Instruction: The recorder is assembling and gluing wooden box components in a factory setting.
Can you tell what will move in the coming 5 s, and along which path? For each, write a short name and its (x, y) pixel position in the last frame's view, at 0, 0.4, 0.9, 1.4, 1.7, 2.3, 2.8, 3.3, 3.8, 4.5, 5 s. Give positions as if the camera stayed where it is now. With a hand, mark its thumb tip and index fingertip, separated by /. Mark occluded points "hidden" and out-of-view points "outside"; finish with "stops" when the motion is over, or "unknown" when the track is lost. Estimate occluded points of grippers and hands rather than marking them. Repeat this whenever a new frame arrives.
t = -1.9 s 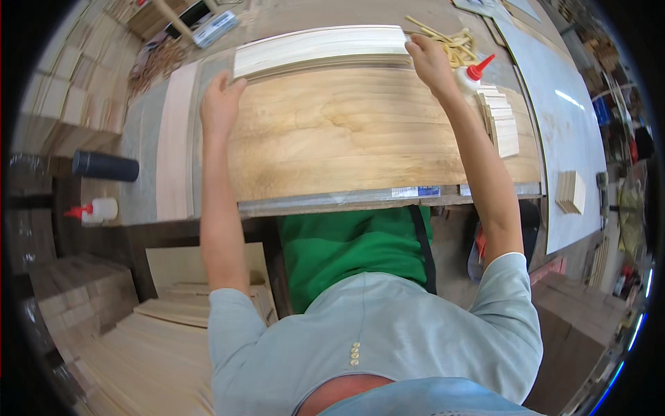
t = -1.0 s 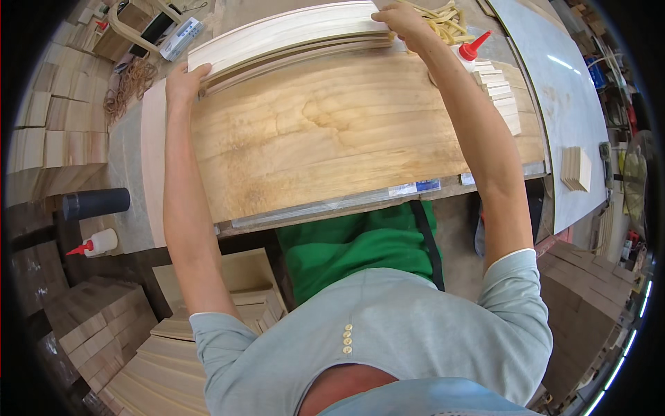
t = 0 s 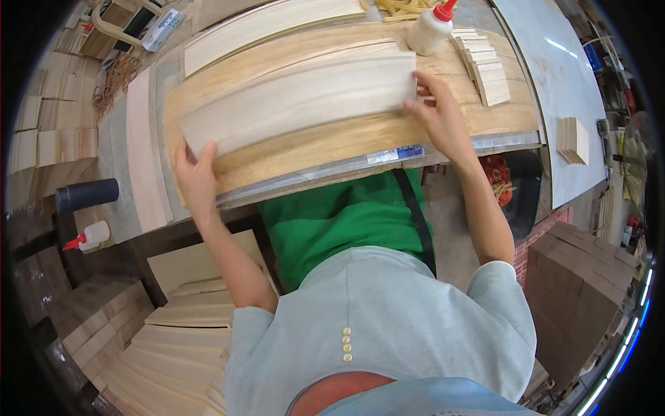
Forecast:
long pale wooden panel: (299, 99) (316, 136) (322, 132) (309, 133) stops
large white glue bottle with red nozzle: (430, 29) (430, 29) (430, 29) (430, 29) (438, 27) (327, 89) (294, 58) (216, 34) (210, 44) (207, 48) (242, 28)
left hand: (211, 142)/(191, 133) (227, 183)/(204, 170) (241, 185)/(212, 134) (236, 181)/(208, 132) (230, 162)/(199, 125) (341, 93)/(337, 71) (323, 108)/(298, 73) (278, 170)/(255, 111) unknown
right hand: (407, 103)/(417, 76) (418, 136)/(422, 107) (404, 136)/(409, 81) (426, 63)/(453, 39) (416, 42)/(435, 26) (375, 104)/(375, 49) (350, 49)/(336, 28) (230, 35)/(231, 16) (218, 44)/(219, 27) (212, 48)/(213, 28) (253, 33)/(255, 12)

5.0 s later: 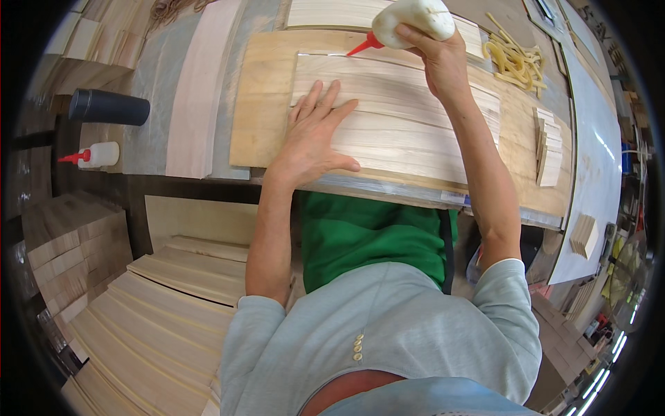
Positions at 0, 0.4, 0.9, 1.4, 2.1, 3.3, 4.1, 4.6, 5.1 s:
large white glue bottle with red nozzle: (409, 23) (426, 30) (465, 47) (523, 82) (557, 110) (369, 70) (467, 105) (529, 137) (559, 149)
left hand: (355, 169)/(354, 102) (353, 171)/(352, 103) (351, 168)/(350, 102) (346, 167)/(348, 102) (301, 134)/(299, 73) (293, 135)/(297, 80) (289, 134)/(294, 81) (282, 134)/(291, 81) (294, 129)/(304, 69)
right hand: (401, 28)/(407, 9) (416, 34)/(423, 16) (458, 51)/(464, 33) (516, 85)/(523, 70) (555, 112)/(560, 93) (354, 85)/(366, 54) (454, 115)/(469, 86) (518, 145)/(532, 120) (552, 151)/(559, 134)

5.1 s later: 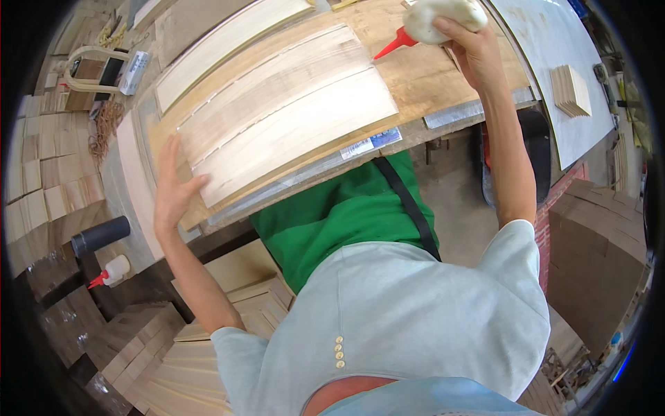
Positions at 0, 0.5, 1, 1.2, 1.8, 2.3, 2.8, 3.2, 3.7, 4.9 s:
large white glue bottle with red nozzle: (442, 19) (436, 22) (419, 14) (420, 17) (443, 46) (463, 82) (481, 99) (234, 73) (178, 152) (161, 87)
left hand: (206, 181)/(185, 136) (300, 168)/(283, 101) stops
right hand: (435, 27)/(433, 6) (435, 22)/(437, 11) (415, 12)/(420, 4) (417, 14)/(420, 6) (441, 44)/(446, 31) (462, 83)/(469, 69) (484, 102)/(481, 83) (231, 84)/(221, 61) (180, 173)/(166, 151) (159, 100)/(153, 89)

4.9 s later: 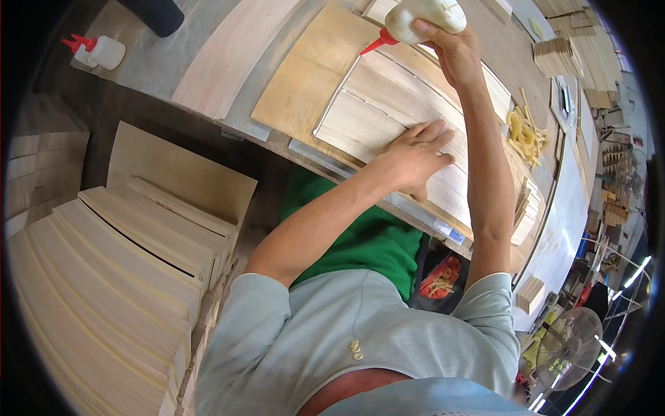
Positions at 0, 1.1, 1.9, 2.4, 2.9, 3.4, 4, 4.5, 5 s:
large white glue bottle with red nozzle: (423, 18) (511, 161) (528, 172) stops
thin pinkish plywood strip: (231, 57) (231, 57) (276, 2) (269, 7) outside (481, 199) (450, 145) (434, 136) (437, 138)
left hand: (417, 190)/(449, 159) (406, 153)/(426, 122) (261, 37)/(240, 9) (259, 32)/(234, 9) outside (421, 183)/(426, 147) (329, 64)/(333, 56) (337, 74)/(340, 64) (344, 79)/(370, 53)
right hand: (418, 24)/(417, 7) (519, 158)/(521, 147) (508, 242)/(505, 236) (499, 226)/(495, 221) (486, 224)/(482, 220) (506, 212)/(514, 202) (498, 191)/(499, 184) (495, 191)/(495, 184) (486, 184)/(490, 170)

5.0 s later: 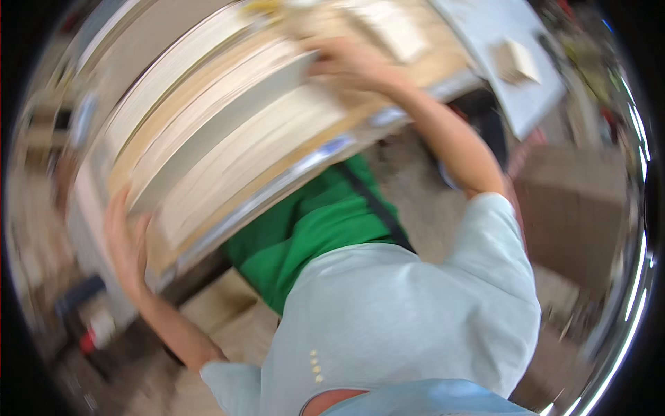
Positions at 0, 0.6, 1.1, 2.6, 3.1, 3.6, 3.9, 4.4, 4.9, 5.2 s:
long pale wooden panel: (213, 104) (213, 104) (213, 104) (213, 104) (213, 104) (213, 104) (213, 104) (213, 104) (213, 104) (224, 87)
thin pinkish plywood strip: (220, 127) (238, 111) (235, 112) (224, 120) stops
small square wooden end piece: (401, 37) (401, 37) (386, 58) (346, 77) (346, 77) (346, 77) (342, 83) stops
small square wooden end piece: hidden hidden (408, 21) (398, 25) (393, 42) (115, 269) (146, 239) (148, 229) stops
left hand: (140, 213)/(126, 188) (205, 135)/(201, 124) (209, 130)/(202, 122) (223, 151)/(190, 110) (372, 151)/(332, 83) (133, 274)/(125, 271) (154, 250)/(150, 244) (156, 238)/(151, 234) (115, 237)/(88, 217) (175, 135)/(164, 103)
right hand: (312, 70)/(301, 57) (420, 36)/(442, 17) (404, 61)/(405, 48) (389, 43)/(411, 10) (392, 98)/(394, 24) (356, 56)/(348, 29) (353, 63)/(343, 45) (353, 63)/(345, 46) (366, 56)/(360, 30) (395, 63)/(391, 41)

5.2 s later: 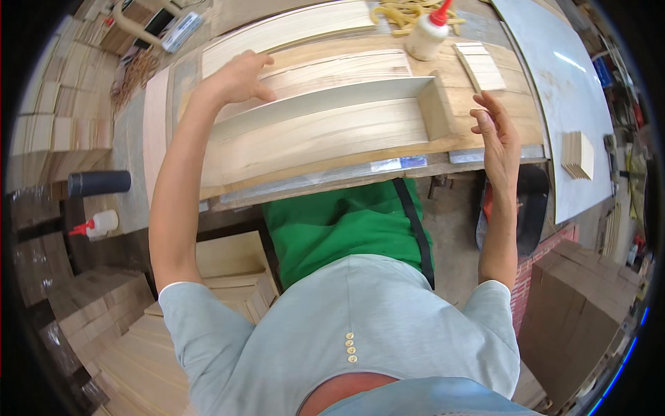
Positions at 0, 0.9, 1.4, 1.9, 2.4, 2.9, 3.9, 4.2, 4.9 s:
long pale wooden panel: (327, 71) (208, 32) (346, 33) (320, 137) (343, 112) (347, 113) (303, 120) (320, 113) (317, 120)
left hand: (270, 90)/(269, 59) (152, 18)/outside (350, 163)/(354, 124) (256, 200)/(284, 116) (264, 175)/(277, 104) (275, 172)/(287, 104) (213, 195)/(194, 122) (182, 188)/(178, 130) (184, 164)/(199, 158)
right hand: (481, 113)/(483, 93) (423, 107)/(423, 33) (434, 161)/(410, 54) (448, 167)/(424, 85) (455, 156)/(449, 65) (446, 146)/(431, 69) (456, 154)/(444, 70) (457, 149)/(445, 67) (458, 89)/(448, 91)

